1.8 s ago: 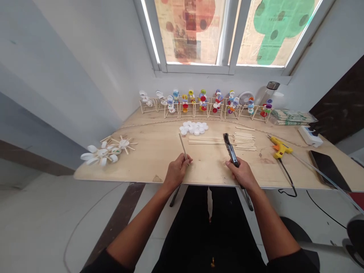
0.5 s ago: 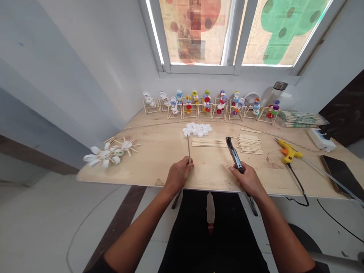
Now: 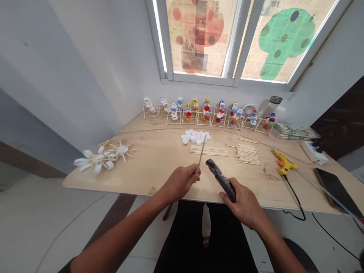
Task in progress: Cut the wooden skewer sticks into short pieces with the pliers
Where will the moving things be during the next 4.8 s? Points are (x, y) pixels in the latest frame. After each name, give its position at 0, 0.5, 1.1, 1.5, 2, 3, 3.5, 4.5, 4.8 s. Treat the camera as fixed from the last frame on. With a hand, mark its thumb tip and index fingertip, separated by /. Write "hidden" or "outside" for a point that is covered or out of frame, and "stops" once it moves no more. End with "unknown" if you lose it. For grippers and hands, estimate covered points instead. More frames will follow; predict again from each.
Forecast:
wooden skewer stick: (201, 156) (215, 163) (219, 166) (219, 166) (219, 167) (217, 165) (222, 162) (224, 162) (226, 165)
left hand: (197, 175)/(199, 179) (199, 178)/(199, 181) (198, 179)/(199, 178) (193, 177)/(195, 182) (191, 177)/(193, 182) (191, 173)/(195, 176) (195, 173)/(204, 168) (206, 168)/(209, 165) (207, 170)/(209, 171)
right hand: (224, 193)/(227, 191) (219, 197)/(220, 189) (217, 196)/(218, 188) (216, 195)/(218, 191) (216, 196)/(217, 193) (215, 190)/(221, 195) (216, 187)/(221, 192) (215, 189)/(217, 191) (215, 192)/(218, 192)

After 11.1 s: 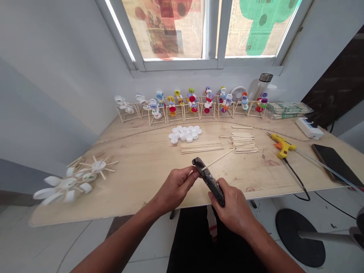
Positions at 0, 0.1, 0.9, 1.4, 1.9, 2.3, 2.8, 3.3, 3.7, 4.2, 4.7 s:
black cutting pliers: (209, 181) (208, 179) (222, 169) (227, 167) (228, 169) (228, 168) (231, 168) (235, 169) (236, 169) (233, 170) (234, 170)
wooden skewer stick: (214, 163) (212, 160) (205, 161) (209, 161) (210, 160) (213, 160) stops
left hand: (199, 175)/(193, 186) (199, 173)/(194, 184) (201, 163)/(200, 166) (203, 162)/(204, 164) (208, 161)/(206, 163) (211, 161)/(211, 161) (217, 159)/(216, 160) (224, 158)/(224, 159) (206, 160)/(208, 160) (207, 165)/(208, 166) (209, 163)/(209, 166)
right hand: (212, 194)/(218, 196) (211, 192)/(217, 194) (215, 182)/(217, 186) (220, 178)/(220, 183) (221, 180)/(222, 184) (222, 180)/(221, 184) (223, 180)/(224, 183) (227, 180)/(226, 182) stops

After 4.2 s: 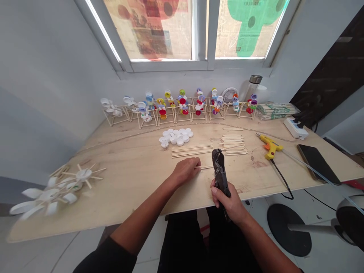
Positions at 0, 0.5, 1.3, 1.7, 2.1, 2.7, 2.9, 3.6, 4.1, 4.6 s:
black cutting pliers: (221, 175) (222, 176) (242, 175) (233, 174) (230, 174) (224, 172) (222, 172) (211, 164) (200, 161) (203, 163)
wooden skewer stick: (205, 168) (205, 167) (230, 154) hidden hidden hidden hidden hidden hidden hidden
wooden skewer stick: hidden hidden hidden (196, 153) (196, 157) (164, 160) (161, 148) (176, 159) (192, 157) (196, 165)
left hand: (198, 169)/(199, 170) (199, 168)/(199, 170) (224, 155)/(225, 154) (187, 158)/(188, 158) (184, 160)/(185, 162) (168, 161)/(170, 161) (168, 162)/(169, 163) (182, 175)/(186, 178) (192, 173)/(195, 175) (193, 174)/(198, 178)
right hand: (212, 188)/(212, 189) (214, 187)/(213, 188) (233, 184)/(229, 185) (224, 183)/(221, 184) (220, 184)/(218, 184) (214, 183)/(214, 184) (212, 183)/(212, 183) (200, 178)/(202, 176) (190, 172)/(193, 164) (192, 171)/(195, 167)

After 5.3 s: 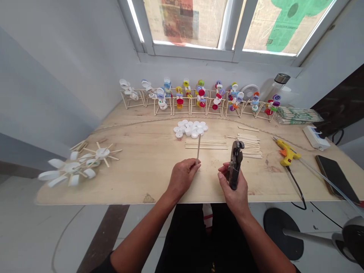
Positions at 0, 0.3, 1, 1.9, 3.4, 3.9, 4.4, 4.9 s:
black cutting pliers: (235, 165) (233, 168) (221, 176) (217, 179) (216, 175) (217, 173) stops
wooden skewer stick: (198, 149) (198, 152) (206, 152) (221, 159) (224, 158) (224, 156) stops
left hand: (200, 166)/(201, 168) (200, 168)/(199, 172) (199, 171)/(191, 180) (199, 173)/(196, 176) (189, 169)/(194, 173) (192, 166)/(199, 164) (206, 163)/(208, 158) (205, 161)/(208, 159)
right hand: (221, 174)/(223, 167) (221, 178)/(222, 171) (223, 189)/(223, 177) (218, 191)/(218, 178) (215, 187)/(217, 187) (215, 183)/(219, 188) (215, 183)/(218, 188) (214, 182)/(217, 186)

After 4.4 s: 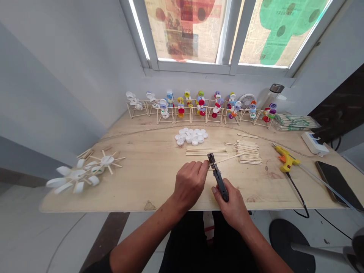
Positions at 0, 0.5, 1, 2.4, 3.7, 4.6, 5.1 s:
black cutting pliers: (218, 177) (217, 176) (218, 175) (217, 173) (215, 185) (215, 185) (214, 181)
left hand: (205, 169)/(207, 164) (205, 167)/(207, 165) (206, 167)/(207, 166) (206, 163)/(207, 162) (202, 176)/(204, 180) (206, 173)/(205, 183) (202, 171)/(202, 173)
right hand: (214, 189)/(217, 193) (213, 187)/(216, 191) (214, 189)/(216, 190) (213, 183)/(216, 188) (213, 197)/(215, 195) (213, 196)/(215, 194) (213, 191)/(217, 194)

